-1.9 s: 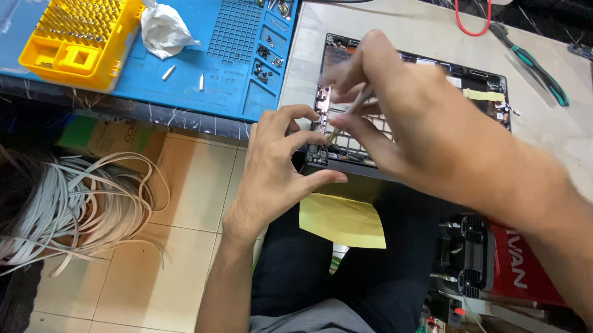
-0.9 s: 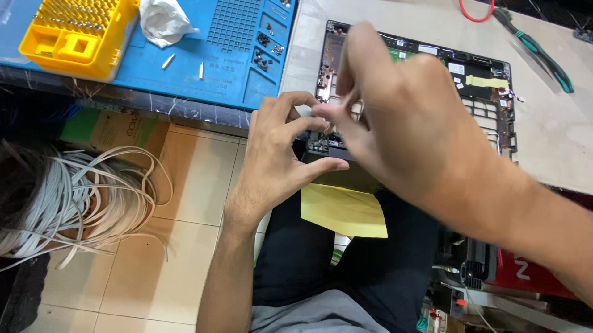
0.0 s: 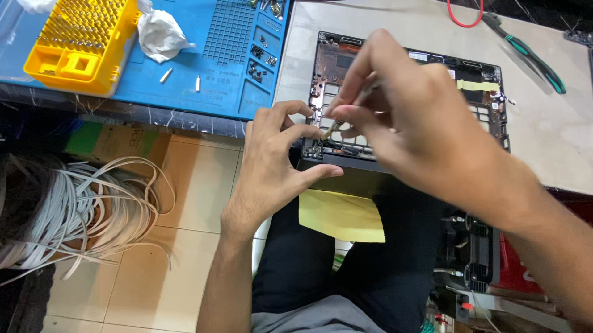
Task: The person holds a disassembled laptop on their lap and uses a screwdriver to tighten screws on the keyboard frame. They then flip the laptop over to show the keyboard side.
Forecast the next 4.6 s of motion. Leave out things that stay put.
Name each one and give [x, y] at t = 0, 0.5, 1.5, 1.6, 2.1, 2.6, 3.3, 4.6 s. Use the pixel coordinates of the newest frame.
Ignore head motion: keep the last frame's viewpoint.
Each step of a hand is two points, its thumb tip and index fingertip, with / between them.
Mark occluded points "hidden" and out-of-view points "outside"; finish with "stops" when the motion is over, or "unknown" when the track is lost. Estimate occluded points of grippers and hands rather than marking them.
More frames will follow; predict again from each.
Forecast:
silver precision screwdriver: [357, 103] [347, 57] [351, 36] [373, 43] [468, 96] [462, 118] [445, 116] [424, 92]
left hand: [341, 172]/[322, 139] [271, 88]/[273, 76] [241, 52]/[241, 54] [265, 65]/[268, 67] [329, 110]/[311, 88] [328, 116]/[316, 98] [347, 134]/[315, 84] [326, 155]/[321, 159]
right hand: [334, 113]/[350, 93] [343, 42]/[373, 30] [358, 17]/[391, 12] [385, 25]/[422, 19] [488, 88]/[534, 86] [488, 116]/[530, 118] [485, 111]/[512, 111] [403, 99]/[429, 59]

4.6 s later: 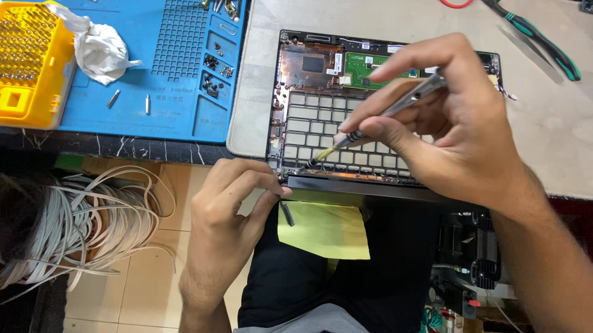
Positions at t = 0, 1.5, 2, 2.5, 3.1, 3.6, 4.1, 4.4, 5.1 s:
silver precision screwdriver: [382, 117] [352, 119] [428, 121] [416, 125] [413, 134] [412, 135] [407, 132] [400, 133] [420, 111]
left hand: [283, 185]/[276, 192] [278, 185]/[278, 191] [287, 163]/[267, 131] [299, 142]/[288, 127] [284, 144]/[284, 135] [287, 144]/[287, 136] [294, 149]/[298, 141] [293, 146]/[297, 137] [302, 185]/[285, 130]
right hand: [360, 123]/[382, 77] [337, 128]/[353, 86] [479, 102]/[512, 92] [462, 109]/[503, 104] [455, 123]/[505, 120] [453, 126]/[501, 122] [450, 122]/[483, 122] [441, 124]/[475, 129] [458, 93]/[499, 81]

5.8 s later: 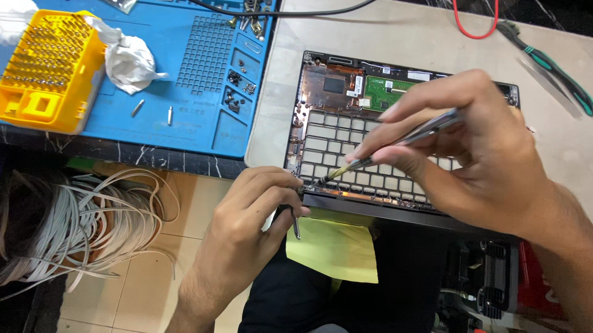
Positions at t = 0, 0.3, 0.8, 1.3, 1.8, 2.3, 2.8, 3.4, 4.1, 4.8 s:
silver precision screwdriver: [391, 148] [376, 151] [358, 158] [345, 163] [321, 167] [323, 166] [318, 167] [324, 153] [323, 163] [324, 169]
left hand: [289, 201]/[296, 209] [300, 204]/[293, 213] [305, 204]/[293, 213] [305, 206]/[294, 213] [299, 207]/[296, 216] [299, 208]/[296, 215] [294, 207]/[297, 212] [295, 207]/[297, 214] [296, 207]/[296, 214] [302, 208]/[299, 215]
right hand: [379, 154]/[400, 114] [362, 163]/[370, 120] [347, 171]/[351, 129] [339, 179]/[335, 161] [323, 171]/[313, 166] [311, 172]/[314, 135] [288, 167]/[324, 155] [314, 161]/[322, 135] [317, 161]/[323, 152] [339, 176]/[316, 168]

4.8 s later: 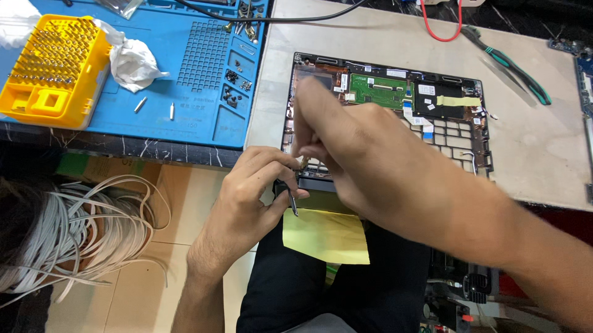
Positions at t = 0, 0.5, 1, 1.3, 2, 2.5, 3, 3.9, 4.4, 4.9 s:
silver precision screwdriver: [314, 139] [323, 129] [484, 135] [572, 154] [585, 172] stops
disassembled black laptop: [386, 130] [386, 130] [386, 130] [386, 130] [386, 130] [386, 137] outside [390, 115] [444, 139] [404, 90]
left hand: [295, 187]/[293, 191] [296, 188]/[293, 187] [310, 167]/[315, 157] [347, 158]/[355, 146] [322, 145]/[293, 124] [286, 158]/[272, 148] [265, 319]/[247, 185] [283, 154]/[267, 135] [286, 73]/[272, 18] outside
right hand: [327, 148]/[308, 137] [314, 135]/[316, 119] [470, 125]/[514, 115] [591, 143]/outside [548, 195]/[558, 206] [484, 201]/[500, 183] outside [457, 181]/[512, 160] outside outside

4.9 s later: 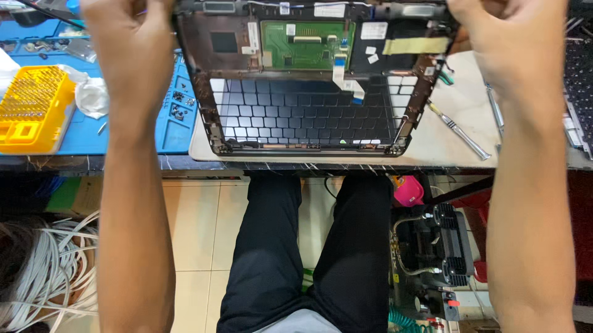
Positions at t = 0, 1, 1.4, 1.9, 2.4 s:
disassembled black laptop: [310, 88] [307, 102] [313, 103] [312, 98] [307, 96]
left hand: outside/[147, 25] [326, 9]/[312, 29] [345, 27]/[346, 42] [338, 16]/[349, 35] [331, 2]/[309, 31]
right hand: outside [386, 68]/[393, 77] [372, 67]/[363, 61] [374, 60]/[363, 63] [344, 71]/[335, 53]

